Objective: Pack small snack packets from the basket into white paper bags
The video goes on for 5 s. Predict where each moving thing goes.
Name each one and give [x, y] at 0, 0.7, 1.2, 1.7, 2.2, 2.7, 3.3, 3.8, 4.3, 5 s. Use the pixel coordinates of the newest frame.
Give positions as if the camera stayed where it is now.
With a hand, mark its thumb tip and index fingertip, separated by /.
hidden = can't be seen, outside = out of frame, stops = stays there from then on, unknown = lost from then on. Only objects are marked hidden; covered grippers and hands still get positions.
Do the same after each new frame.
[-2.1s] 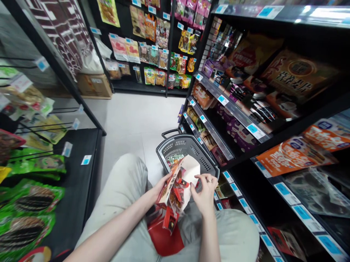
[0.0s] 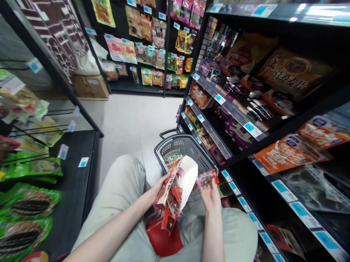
small red and clear snack packet: [207, 178] [210, 177] [209, 178] [214, 186] [213, 184] [209, 182] [209, 180] [205, 184] [212, 179] hidden
right hand: [213, 177]/[209, 174] [208, 180]/[211, 174] [207, 180]/[209, 173] [219, 181]/[213, 177] [218, 181]/[214, 173] [211, 179]/[209, 178] [209, 182]/[209, 174] [203, 182]/[205, 179] [208, 182]/[213, 178] [193, 181]/[188, 177]

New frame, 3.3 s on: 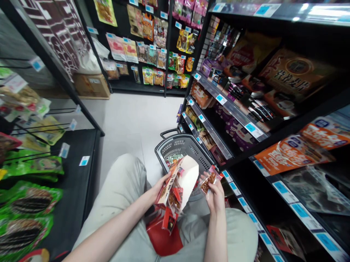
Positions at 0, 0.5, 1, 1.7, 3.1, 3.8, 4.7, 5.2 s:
small red and clear snack packet: hidden hidden hidden [179, 176] hidden [214, 179] [218, 185] [232, 195]
right hand: [210, 182]/[210, 174] [204, 182]/[205, 179] [209, 182]/[214, 178] [194, 181]/[189, 177] unknown

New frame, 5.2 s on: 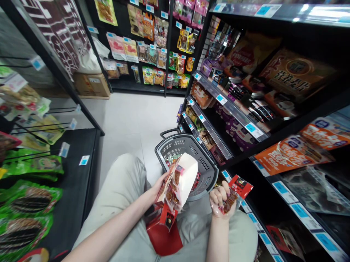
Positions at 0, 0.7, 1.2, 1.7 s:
small red and clear snack packet: [232, 195] [208, 187] hidden hidden
right hand: [233, 191]/[229, 195] [213, 188]/[214, 186] [182, 189]/[181, 186] [184, 184]/[182, 185]

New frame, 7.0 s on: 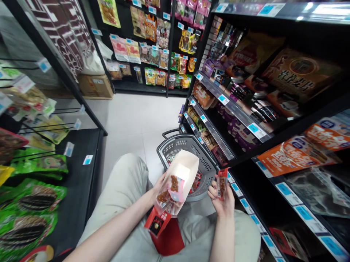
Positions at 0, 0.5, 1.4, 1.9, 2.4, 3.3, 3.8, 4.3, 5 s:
small red and clear snack packet: [222, 185] [211, 185] hidden hidden hidden hidden hidden hidden hidden
small red and clear snack packet: hidden hidden [181, 178] [202, 182] [207, 184] [213, 177] [227, 191] [220, 189] [212, 174]
right hand: [229, 183]/[217, 176] [209, 183]/[209, 180] [191, 183]/[188, 181] [212, 178]/[212, 176] [214, 178]/[209, 177] [211, 179]/[215, 173] [227, 187]/[225, 188] [223, 185]/[221, 183] [210, 181]/[214, 179]

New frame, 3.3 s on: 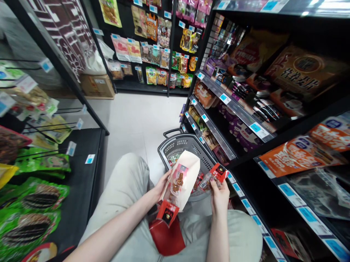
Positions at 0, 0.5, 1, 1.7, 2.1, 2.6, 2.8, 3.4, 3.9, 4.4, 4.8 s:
small red and clear snack packet: [214, 177] [229, 192] [222, 189] [213, 174] [204, 186] [207, 177] hidden hidden hidden hidden hidden
small red and clear snack packet: hidden hidden hidden hidden hidden hidden hidden [200, 182] [210, 182] [213, 180] [214, 181]
right hand: [212, 180]/[216, 173] [228, 188]/[226, 188] [224, 185]/[223, 183] [211, 182]/[215, 179] [204, 191]/[206, 189] [208, 182]/[209, 177] [186, 210]/[186, 192] [209, 179]/[201, 176] [210, 181]/[213, 178] [211, 181]/[216, 175] [212, 181]/[216, 175]

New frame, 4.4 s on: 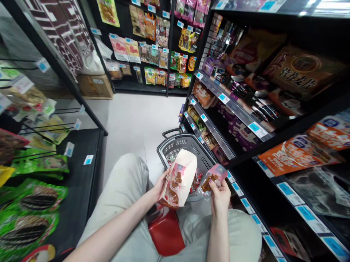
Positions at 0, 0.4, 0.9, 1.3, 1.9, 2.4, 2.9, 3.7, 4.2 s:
small red and clear snack packet: [212, 180] [213, 181] [224, 185] [217, 181] [212, 177] [210, 191] [207, 179] hidden hidden
small red and clear snack packet: hidden hidden hidden hidden hidden hidden hidden [191, 174] [207, 185]
right hand: [210, 181]/[215, 175] [211, 181]/[215, 175] [231, 182]/[217, 176] [224, 183]/[216, 174] [210, 181]/[209, 177] [206, 192]/[210, 191] [210, 182]/[210, 178] [201, 178]/[198, 177] [219, 179]/[220, 177]

